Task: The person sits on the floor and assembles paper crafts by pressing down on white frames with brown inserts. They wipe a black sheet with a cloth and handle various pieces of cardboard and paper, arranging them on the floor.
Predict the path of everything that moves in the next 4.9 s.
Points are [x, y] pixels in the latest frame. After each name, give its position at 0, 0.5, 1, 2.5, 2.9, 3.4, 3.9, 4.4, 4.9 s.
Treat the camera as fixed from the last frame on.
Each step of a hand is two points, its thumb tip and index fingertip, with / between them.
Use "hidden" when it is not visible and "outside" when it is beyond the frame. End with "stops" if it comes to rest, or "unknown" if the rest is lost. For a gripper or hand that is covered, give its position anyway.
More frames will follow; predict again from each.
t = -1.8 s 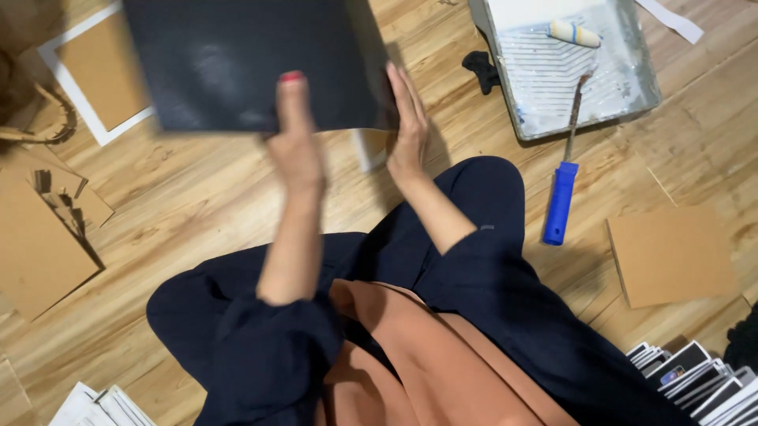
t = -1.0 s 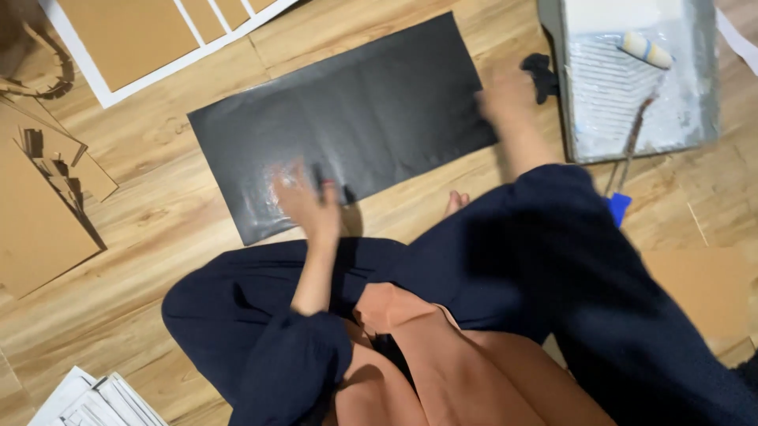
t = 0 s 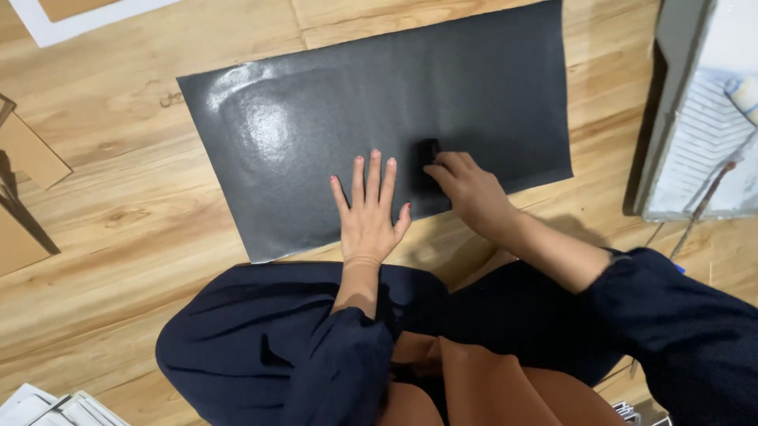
black cover sheet with white-framed brown panels on its reverse: [385, 130] [384, 131] [391, 134] [400, 130] [395, 127] stops
small black cloth: [431, 154] [425, 79] [382, 55] [396, 31] [537, 24] [273, 56] [232, 178] [288, 169] [290, 171]
left hand: [407, 204]/[394, 160] [404, 203]/[390, 163] [401, 201]/[392, 161] [400, 203]/[390, 163] [401, 201]/[392, 163] [400, 218]/[383, 187] [399, 204]/[390, 168] [400, 206]/[388, 176] [398, 212]/[387, 197]
right hand: [436, 183]/[430, 170] [434, 96]/[430, 80] [402, 77]/[385, 75] [408, 70]/[389, 50] [548, 36]/[539, 19] [279, 90]/[277, 81] [252, 192]/[251, 194] [323, 184]/[296, 180] [326, 186]/[298, 183]

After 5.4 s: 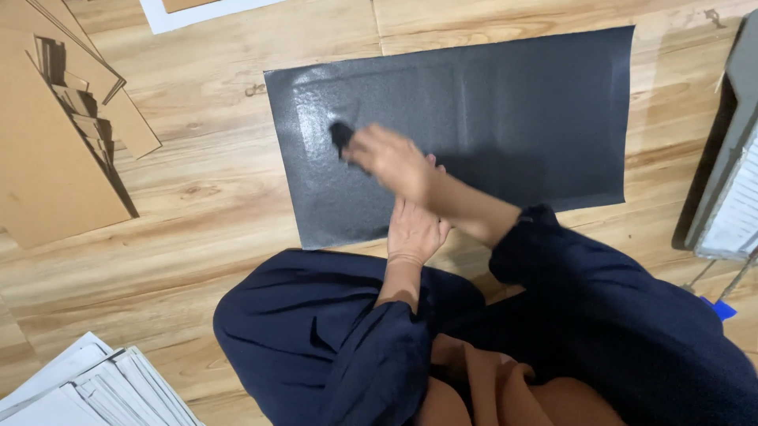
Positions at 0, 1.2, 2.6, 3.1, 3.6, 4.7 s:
black cover sheet with white-framed brown panels on its reverse: [454, 134] [464, 128] [452, 145] [462, 151] [465, 154] [486, 146]
small black cloth: [341, 137] [335, 69] [317, 237] [364, 228] [529, 186] [501, 120]
left hand: [451, 208]/[440, 167] [446, 204]/[443, 168] [461, 206]/[478, 189] [387, 265]/[382, 268] [365, 242]/[354, 177] [372, 245]/[349, 162]
right hand: [369, 154]/[345, 155] [341, 91]/[334, 81] [329, 252]/[338, 259] [372, 244]/[364, 242] [534, 205]/[531, 192] [494, 134]/[494, 125]

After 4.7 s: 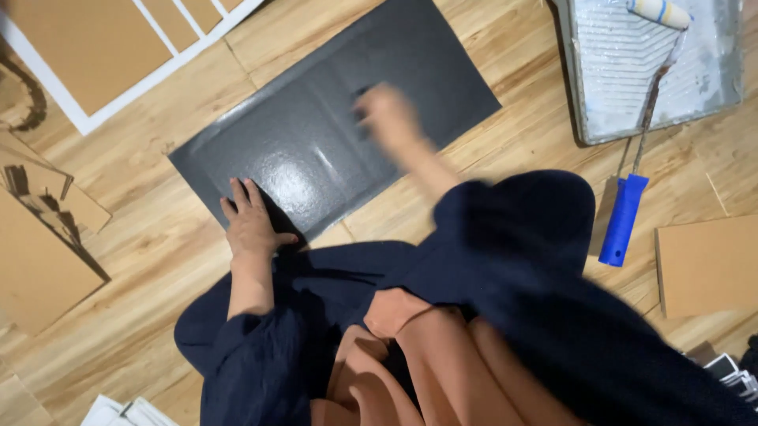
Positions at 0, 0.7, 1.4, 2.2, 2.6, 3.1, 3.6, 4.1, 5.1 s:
black cover sheet with white-framed brown panels on its reverse: [335, 128] [343, 114] [348, 114] [352, 118] [339, 130] [342, 130] [334, 129] [365, 118] [323, 103]
small black cloth: [361, 106] [268, 142] [346, 52] [433, 38] [495, 128] [534, 49] [542, 65] stops
left hand: [293, 244]/[246, 183] [301, 239]/[262, 166] [304, 237]/[266, 158] [305, 238]/[268, 158] [300, 246]/[263, 172] [296, 241]/[287, 205] [331, 237]/[302, 201] [436, 202]/[384, 148] [280, 190]/[271, 190]
right hand: [362, 120]/[358, 112] [284, 160]/[272, 153] [350, 67]/[341, 59] [436, 47]/[439, 31] [497, 135]/[499, 119] [542, 68]/[557, 42] [476, 87]/[490, 77] [488, 68]/[493, 63] [448, 124]/[444, 121]

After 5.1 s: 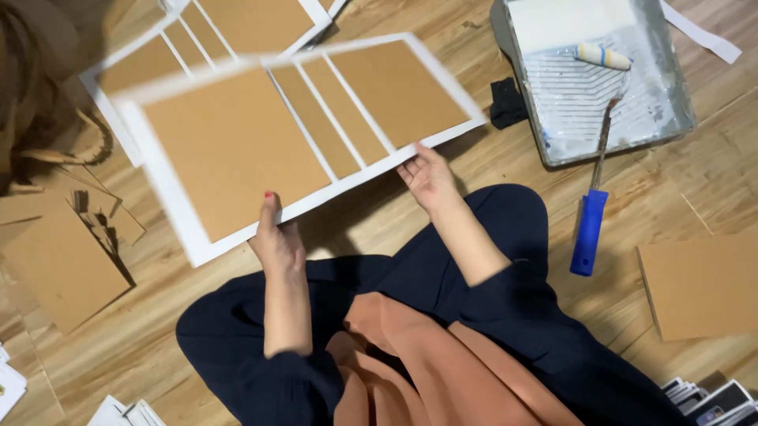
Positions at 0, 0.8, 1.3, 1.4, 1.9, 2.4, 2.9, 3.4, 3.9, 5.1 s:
black cover sheet with white-framed brown panels on its reverse: [314, 133] [331, 161] [326, 163] [324, 161] [306, 149] [164, 21] [184, 66] stops
left hand: [272, 195]/[266, 198] [277, 240]/[273, 251] [274, 243]/[267, 254] [273, 244]/[266, 254] [259, 240]/[248, 247] [123, 174]/[69, 133] [93, 352]/[74, 352] outside outside [82, 294]/[72, 306]
right hand: [414, 145]/[413, 145] [421, 172]/[431, 176] [420, 175]/[437, 173] [419, 173]/[434, 169] [413, 166]/[423, 153] [300, 8]/[305, 20] [366, 177]/[367, 170] [366, 206]/[365, 199] [366, 225]/[361, 216] [352, 236]/[356, 217]

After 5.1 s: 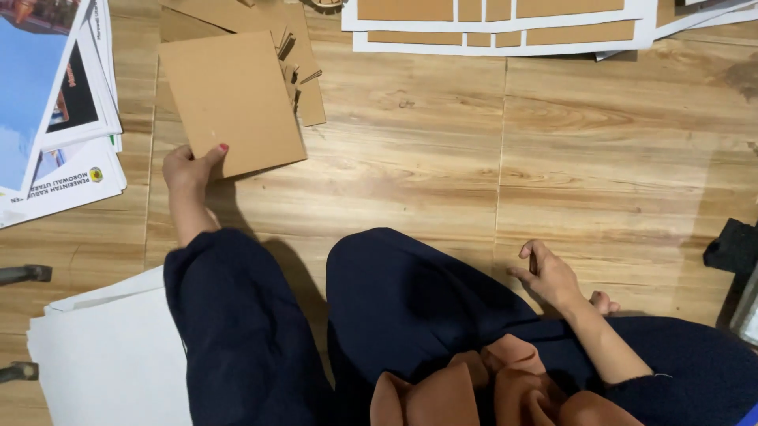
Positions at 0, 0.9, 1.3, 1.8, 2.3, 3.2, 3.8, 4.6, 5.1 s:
brown cardboard square: [232, 104] [626, 337] [623, 335] [624, 323] [595, 264] [480, 178] [517, 215] [506, 224] [505, 196]
brown cardboard square: outside outside outside outside outside [574, 226] [546, 231] [510, 238] [509, 215]
left hand: [225, 145]/[206, 148] [592, 411]/[585, 379] [600, 409]/[595, 382] [603, 391]/[601, 363] [573, 342]/[571, 304] [461, 239]/[435, 214] [484, 239]/[474, 221] [493, 250]/[490, 243] [483, 237]/[480, 226]
right hand: [511, 272]/[525, 256] outside outside outside outside [626, 227]/[618, 223] [561, 233]/[574, 227] [568, 264]/[568, 244] [562, 243]/[568, 234]

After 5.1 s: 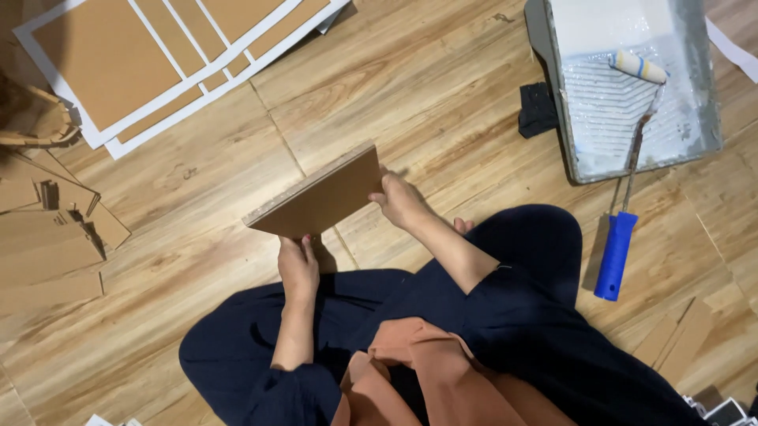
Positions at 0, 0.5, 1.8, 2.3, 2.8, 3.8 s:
brown cardboard square: [311, 187] [332, 208] [336, 171] [339, 165] [350, 156] [350, 156]
narrow brown cardboard strip: [47, 246] [47, 246] [47, 246] [47, 246] [47, 246] [65, 255]
left hand: [302, 237]/[296, 229] [302, 227]/[302, 220] [325, 235]/[298, 209] [321, 245]/[280, 217] [65, 339]/[71, 335] [95, 294]/[100, 290]
right hand: [368, 199]/[375, 187] [381, 187]/[369, 171] [388, 195]/[388, 170] [386, 197]/[390, 174] [414, 169]/[419, 180] [375, 161]/[377, 168]

